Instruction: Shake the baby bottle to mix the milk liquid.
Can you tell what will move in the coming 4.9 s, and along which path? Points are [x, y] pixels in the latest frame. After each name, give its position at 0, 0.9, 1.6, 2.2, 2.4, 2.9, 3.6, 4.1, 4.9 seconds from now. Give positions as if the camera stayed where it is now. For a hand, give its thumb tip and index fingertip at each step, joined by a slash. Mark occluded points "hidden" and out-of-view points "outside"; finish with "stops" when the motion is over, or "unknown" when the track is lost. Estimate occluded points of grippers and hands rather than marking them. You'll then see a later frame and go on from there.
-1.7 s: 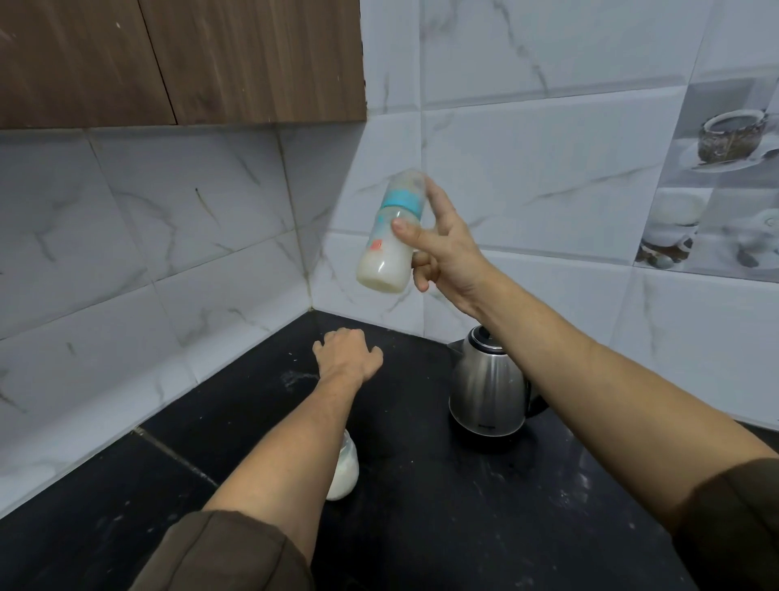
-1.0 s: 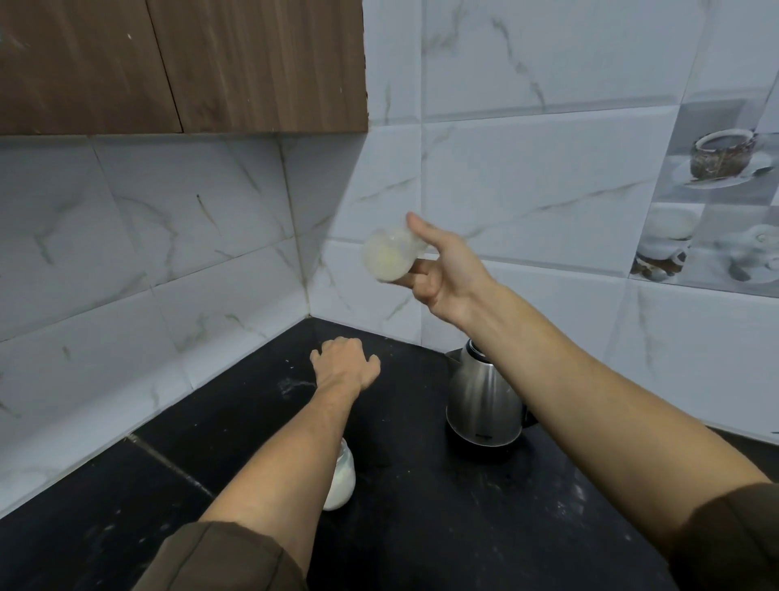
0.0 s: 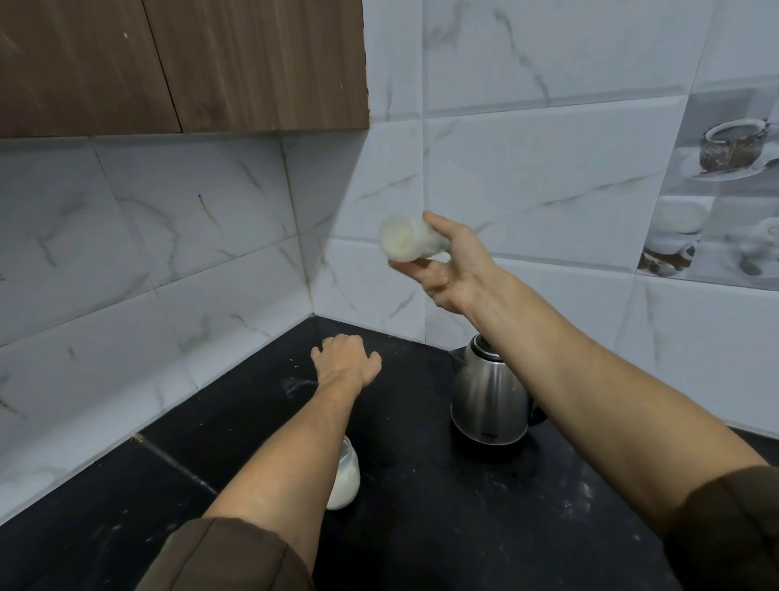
baby bottle with teal collar: [410, 238] [402, 247] [401, 249] [415, 218] [393, 257] [407, 235] [396, 245] [406, 217] [433, 207]
right hand: [412, 224]/[409, 242] [405, 221]/[416, 207] [407, 222]/[402, 228] [428, 199]/[422, 212] [395, 222]/[387, 222] [412, 203]/[407, 208] [396, 234]/[430, 174] [400, 208]/[441, 164] [433, 192]/[474, 169]

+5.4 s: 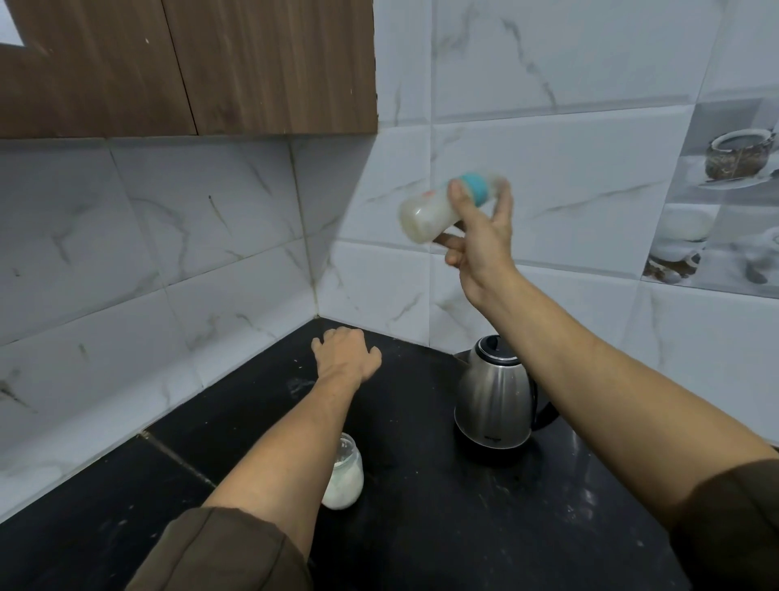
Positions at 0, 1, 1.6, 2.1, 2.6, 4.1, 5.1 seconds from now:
baby bottle with teal collar: [448, 206] [439, 218] [410, 231] [408, 234] [422, 224] [443, 196] [398, 226]
right hand: [435, 196]/[475, 177] [446, 202]/[484, 179] [409, 216]/[440, 177] [407, 222]/[439, 174] [431, 206]/[427, 217] [447, 181]/[476, 176] [396, 206]/[423, 171]

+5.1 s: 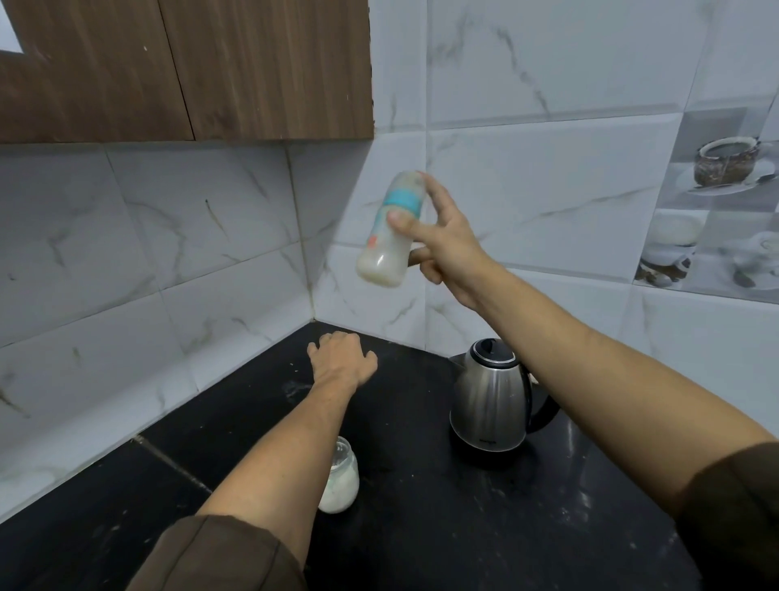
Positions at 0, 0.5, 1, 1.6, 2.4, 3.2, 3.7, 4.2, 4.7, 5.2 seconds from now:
baby bottle with teal collar: [393, 230] [397, 235] [422, 210] [386, 257] [388, 242] [383, 236] [418, 216] [446, 194] [403, 223] [410, 214]
right hand: [391, 210]/[418, 176] [406, 207]/[441, 175] [430, 197]/[423, 212] [386, 229]/[382, 214] [386, 229]/[417, 179] [380, 224]/[413, 170] [431, 193]/[471, 179] [443, 178]/[484, 168] [403, 207]/[436, 179] [414, 197]/[451, 170]

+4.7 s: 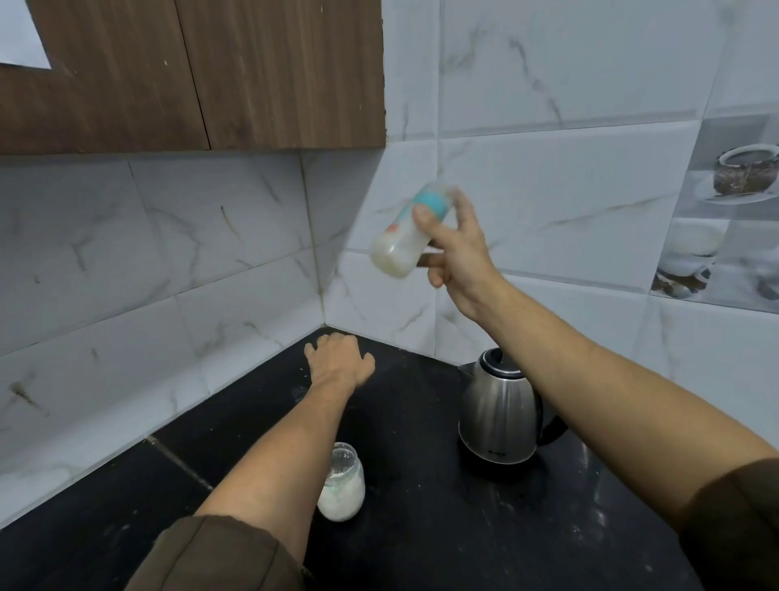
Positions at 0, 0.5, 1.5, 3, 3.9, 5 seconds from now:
baby bottle with teal collar: [411, 232] [417, 223] [383, 255] [380, 250] [407, 226] [430, 415]
left hand: [366, 353]/[350, 353] [366, 354]/[351, 353] [366, 353]/[351, 351] [365, 351]/[351, 351] [363, 350]/[348, 350] [401, 426]/[407, 410]
right hand: [411, 216]/[444, 187] [422, 206]/[460, 178] [391, 221]/[391, 228] [387, 222]/[412, 198] [413, 204]/[437, 197] [418, 430]/[436, 401]

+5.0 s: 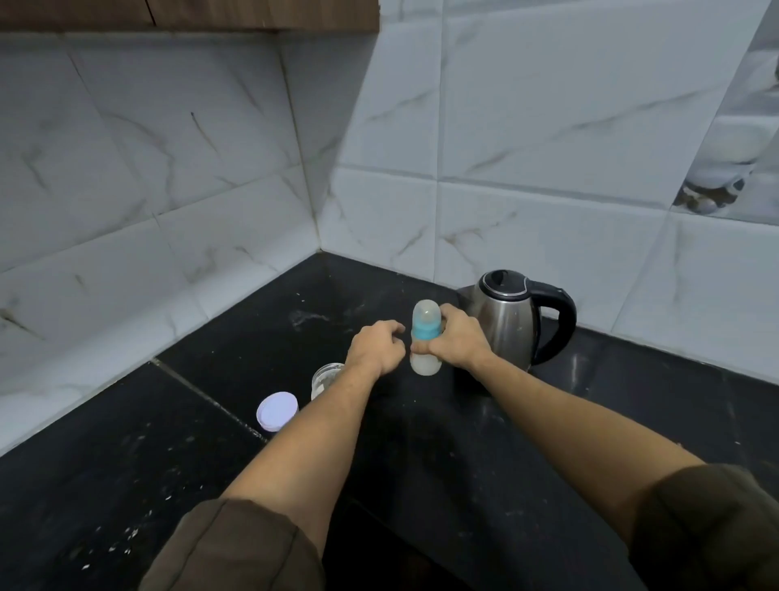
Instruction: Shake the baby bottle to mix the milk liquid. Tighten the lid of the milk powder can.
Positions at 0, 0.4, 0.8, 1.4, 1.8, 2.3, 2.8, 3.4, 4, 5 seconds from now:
baby bottle with teal collar: [426, 338] [428, 372] [429, 375] [417, 369] stops
glass jar of milk powder: [326, 381] [326, 381] [326, 381] [326, 381] [326, 381] [326, 381] [326, 381] [335, 405] [336, 414] [337, 412]
round lavender lid: [278, 411] [278, 411] [278, 411] [278, 411] [278, 411] [274, 415] [272, 338] [324, 361] [328, 378] [327, 379]
left hand: [397, 348]/[403, 333] [408, 382]/[418, 378] [389, 363]/[396, 354] [323, 309]/[327, 297] [241, 335]/[247, 322] [221, 362]/[226, 352] [251, 361]/[258, 349] [340, 418]/[321, 384] [348, 414]/[324, 382] [347, 414]/[321, 387]
right hand: [413, 351]/[433, 324] [419, 388]/[434, 359] [420, 394]/[436, 359] [343, 308]/[352, 282] [275, 380]/[272, 346] [274, 432]/[260, 396] [264, 356]/[281, 331] [316, 384]/[339, 365] [319, 402]/[341, 379] [327, 403]/[333, 367]

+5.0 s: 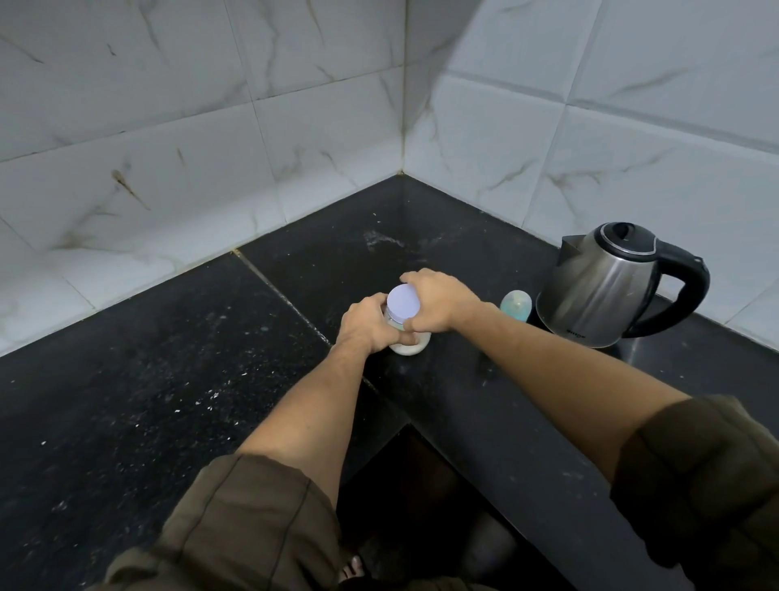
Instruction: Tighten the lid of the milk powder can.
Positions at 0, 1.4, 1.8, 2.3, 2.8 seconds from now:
glass jar of milk powder: [409, 336] [412, 330] [411, 332] [413, 332] [439, 291]
round lavender lid: [404, 302] [403, 294] [402, 290] [403, 292] [436, 259]
left hand: [417, 340]/[393, 309] [419, 336]/[397, 317] [419, 336]/[397, 317] [417, 338]/[400, 320] [442, 311]/[430, 274]
right hand: [401, 325]/[411, 292] [394, 312]/[417, 293] [393, 301]/[423, 299] [399, 304]/[419, 296] [422, 271]/[450, 256]

